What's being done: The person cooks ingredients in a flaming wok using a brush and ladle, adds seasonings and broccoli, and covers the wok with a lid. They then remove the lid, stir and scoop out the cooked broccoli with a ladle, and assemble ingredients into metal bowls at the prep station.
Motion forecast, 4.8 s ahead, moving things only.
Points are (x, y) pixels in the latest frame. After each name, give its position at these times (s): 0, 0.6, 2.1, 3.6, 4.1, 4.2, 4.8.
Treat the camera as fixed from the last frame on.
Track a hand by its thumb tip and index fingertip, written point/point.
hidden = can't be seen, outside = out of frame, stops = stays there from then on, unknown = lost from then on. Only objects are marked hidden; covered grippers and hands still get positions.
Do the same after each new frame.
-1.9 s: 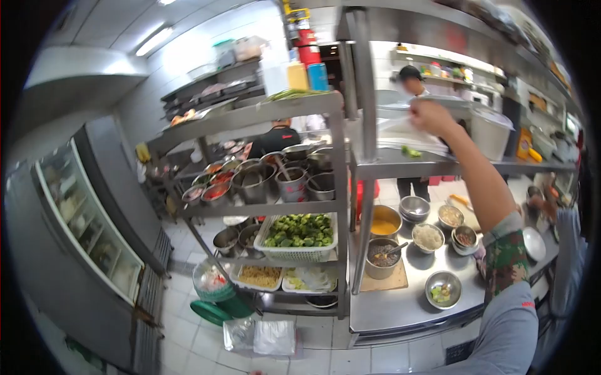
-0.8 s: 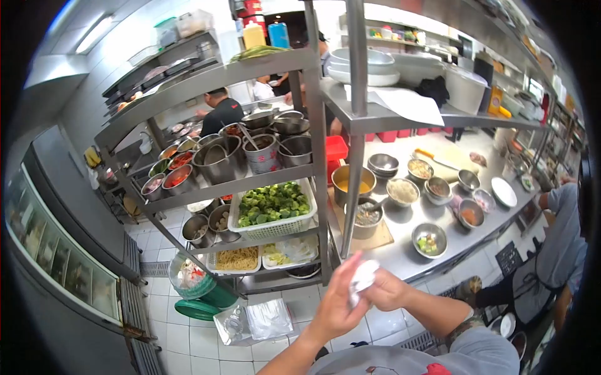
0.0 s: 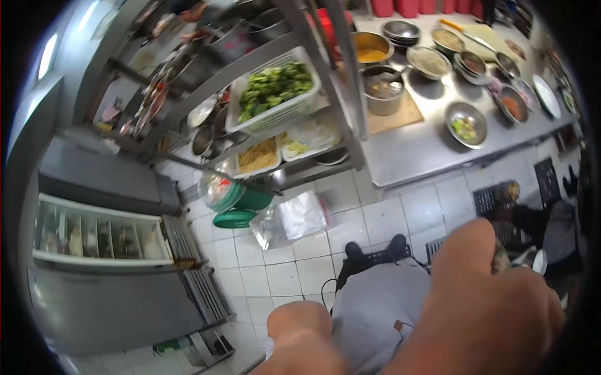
white paper towel: (297, 318) outside (193, 216) hidden hidden hidden hidden
left hand: (299, 319)/(267, 270) (245, 345)/(233, 365) (197, 215)/(196, 212) (350, 320)/(355, 311) (347, 301)/(360, 295) (356, 297)/(363, 297) outside

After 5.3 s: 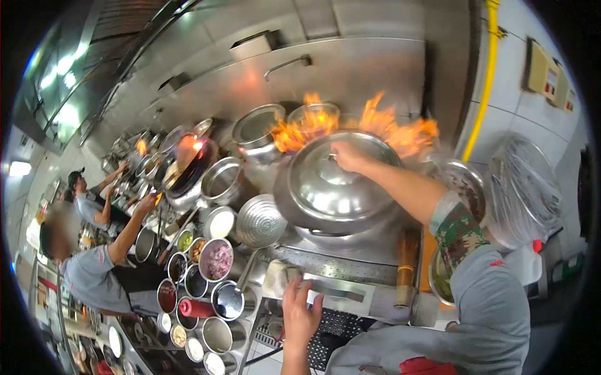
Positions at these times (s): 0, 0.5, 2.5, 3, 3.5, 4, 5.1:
steel wok lid: (344, 175) (320, 194) (325, 134) (441, 162) (532, 173) (531, 181) (531, 181)
long steel ladle with wooden handle: (447, 219) (447, 219) (447, 219) (447, 219) (447, 219) (447, 219) (248, 142)
left hand: (321, 297)/(310, 284) outside outside/(289, 374) (298, 350)/(297, 347) (325, 324)/(323, 322) (311, 345)/(308, 343) (285, 370)/(286, 370)
right hand: (336, 157)/(335, 152) (332, 173)/(336, 159) (326, 123)/(325, 127) (443, 125)/(451, 127) (542, 153)/(545, 153) (523, 171)/(527, 158) (264, 155)/(266, 151)

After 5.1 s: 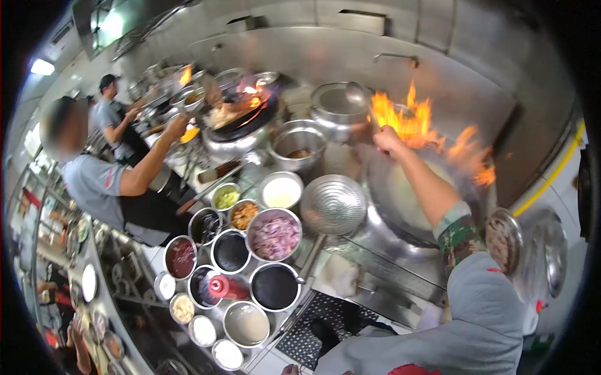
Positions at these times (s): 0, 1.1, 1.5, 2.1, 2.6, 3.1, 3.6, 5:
long steel ladle with wooden handle: (372, 117) (368, 109) (440, 113) (511, 194) (468, 210) (474, 213) (462, 226) (487, 186)
off-white cloth: (340, 276) (340, 276) (343, 272) (336, 282) (340, 314) (344, 285) (358, 294) (400, 265)
left hand: (294, 366)/(293, 366) (341, 301)/(333, 292) (361, 278)/(346, 268) (343, 284)/(338, 282) (332, 313)/(339, 305) (341, 284)/(344, 275) (354, 290)/(359, 283) (414, 253)/(417, 255)
right hand: (374, 137)/(375, 134) (392, 102)/(395, 103) (452, 110)/(459, 116) (513, 232)/(516, 217) (480, 271)/(484, 249) (476, 277)/(483, 257) (477, 273)/(482, 250) (497, 242)/(501, 220)

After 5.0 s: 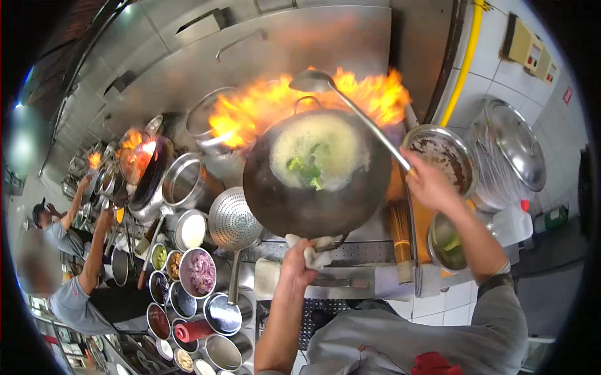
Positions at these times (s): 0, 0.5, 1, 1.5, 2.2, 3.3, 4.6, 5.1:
long steel ladle with wooden handle: (368, 122) (336, 110) (252, 53) (234, 104) (238, 164) (224, 113) (450, 155) (444, 162)
off-white cloth: (313, 250) (269, 292) (282, 279) (285, 235) (268, 274) (262, 275) hidden (265, 278)
black wok: (317, 173) (301, 199) (293, 152) (290, 171) (299, 166) (299, 166) (320, 159) (314, 160)
left hand: (309, 240)/(317, 237) (264, 280)/(287, 276) (272, 270)/(295, 260) (286, 222)/(301, 223) (277, 272)/(268, 269) (274, 274)/(255, 271) (319, 227)/(310, 230) (331, 224)/(323, 227)
right hand: (410, 181)/(404, 152) (395, 140)/(367, 114) (238, 48)/(217, 47) (237, 122)/(235, 117) (220, 175)/(224, 178) (213, 113)/(216, 114) (484, 219)/(480, 194) (402, 271)/(411, 252)

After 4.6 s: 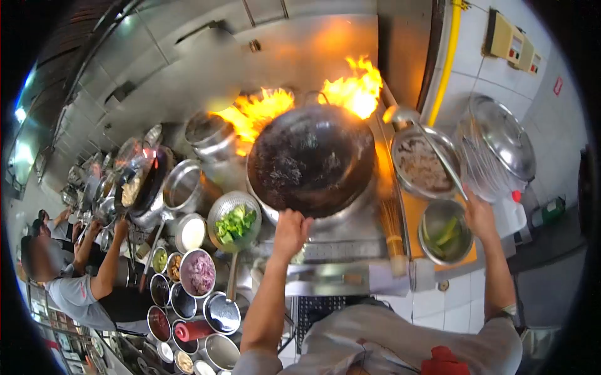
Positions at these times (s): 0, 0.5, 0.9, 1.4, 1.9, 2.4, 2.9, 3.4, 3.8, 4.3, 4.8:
black wok: (311, 161) (305, 162) (297, 165) (295, 165) (296, 163) (296, 162) (303, 162) (309, 163) (309, 161) (293, 156) (248, 110)
bamboo wok brush: (392, 234) (392, 234) (355, 173) (320, 147) (347, 160) (311, 138) (313, 142) (282, 184) (339, 171) (402, 113) (386, 235)
left hand: (311, 223)/(303, 226) (322, 220)/(314, 223) (324, 221)/(318, 221) (324, 220)/(319, 220) (320, 219)/(315, 220) (318, 221)/(313, 223) (318, 220)/(311, 222) (315, 221)/(308, 222) (320, 217)/(311, 219) (308, 206)/(292, 211) (219, 95)/(215, 106)
right hand: (471, 210)/(466, 186) (395, 265)/(403, 246) (370, 219)/(368, 186) (332, 162)/(336, 159) (341, 175)/(340, 169) (319, 158)/(323, 149) (334, 154)/(335, 151) (313, 187)/(304, 175) (376, 167)/(365, 164) (439, 143)/(435, 117) (393, 256)/(403, 238)

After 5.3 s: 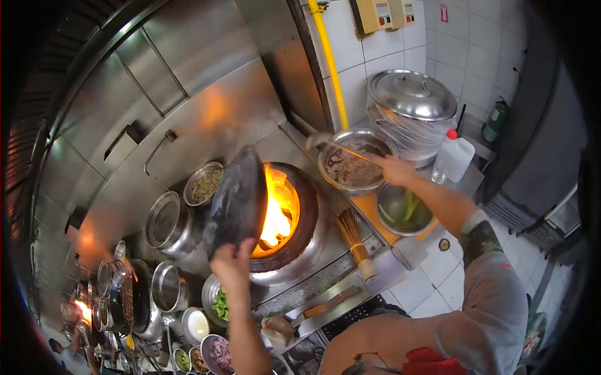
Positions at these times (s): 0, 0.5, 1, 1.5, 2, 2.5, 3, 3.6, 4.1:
long steel ladle with wooden handle: (362, 157) (392, 175) (350, 184) (304, 190) (282, 370) outside (287, 329) (266, 213) (219, 311)
black wok: (237, 206) (262, 223) stops
left hand: (248, 242)/(235, 255) (297, 260)/(286, 268) (299, 259)/(286, 258) (296, 329)/(280, 327) outside outside outside (283, 353)/(257, 358) (216, 325)/(207, 327)
right hand: (385, 175)/(379, 159) (408, 202)/(404, 183) (381, 209)/(368, 191) (331, 203)/(315, 186) (327, 374)/(303, 368) outside (329, 344)/(310, 349) (306, 234)/(280, 224) (238, 322)/(223, 319)

